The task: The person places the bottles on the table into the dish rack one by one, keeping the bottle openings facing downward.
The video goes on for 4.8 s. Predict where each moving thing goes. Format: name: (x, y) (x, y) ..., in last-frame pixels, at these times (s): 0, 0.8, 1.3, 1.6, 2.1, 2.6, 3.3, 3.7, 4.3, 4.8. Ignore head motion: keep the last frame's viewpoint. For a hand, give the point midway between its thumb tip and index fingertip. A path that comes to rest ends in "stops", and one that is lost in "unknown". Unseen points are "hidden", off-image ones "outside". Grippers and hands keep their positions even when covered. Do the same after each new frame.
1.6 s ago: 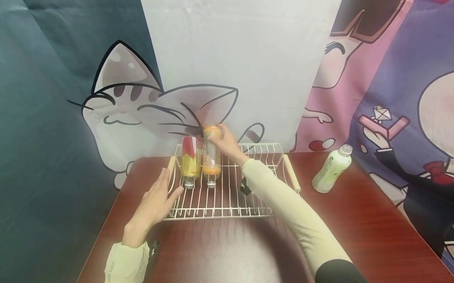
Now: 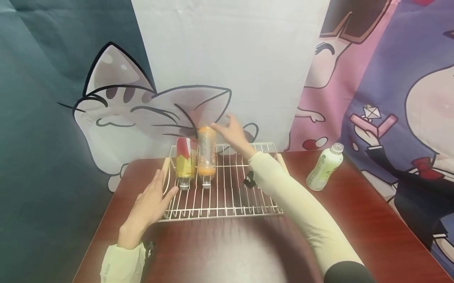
right hand: (219, 118) (274, 144) (301, 179) (315, 184) (340, 177) (336, 171) (325, 170) (323, 173) (326, 173) (328, 174)

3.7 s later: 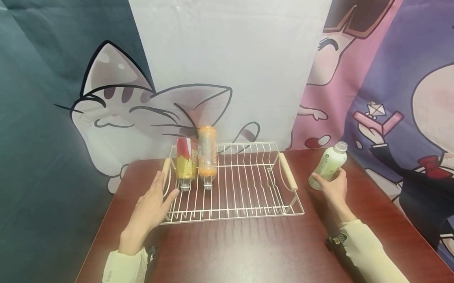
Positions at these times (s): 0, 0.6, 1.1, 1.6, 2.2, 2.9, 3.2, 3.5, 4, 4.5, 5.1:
light green plastic bottle: (328, 166) (328, 168) (330, 168) (335, 168) (326, 174) (301, 190) (292, 195) (285, 203) (277, 215) stops
left hand: (168, 182) (168, 181) (168, 180) (171, 174) (205, 188) (230, 202) (238, 206) (246, 210) (256, 218) (258, 222) (254, 220)
right hand: (326, 172) (329, 173) (331, 173) (336, 175) (325, 180) (309, 190) (305, 196) (298, 202) (289, 211) stops

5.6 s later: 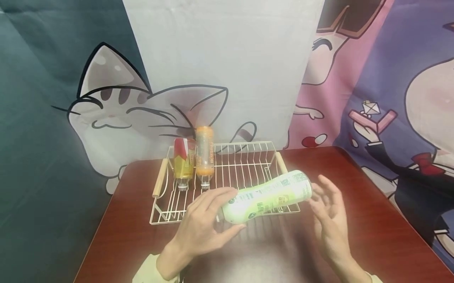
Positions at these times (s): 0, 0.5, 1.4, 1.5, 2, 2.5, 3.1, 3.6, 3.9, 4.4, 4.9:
light green plastic bottle: (265, 198) (272, 202) (270, 195) (270, 191) (270, 169) (260, 148) (248, 135) (240, 132) (236, 135) (231, 147) (230, 151)
left hand: (240, 210) (245, 214) (243, 218) (239, 214) (199, 196) (170, 190) (167, 188) stops
right hand: (315, 189) (292, 196) (283, 172) (284, 170) (280, 150) (265, 128) (250, 116) (242, 112) (237, 114) (231, 128) (230, 133)

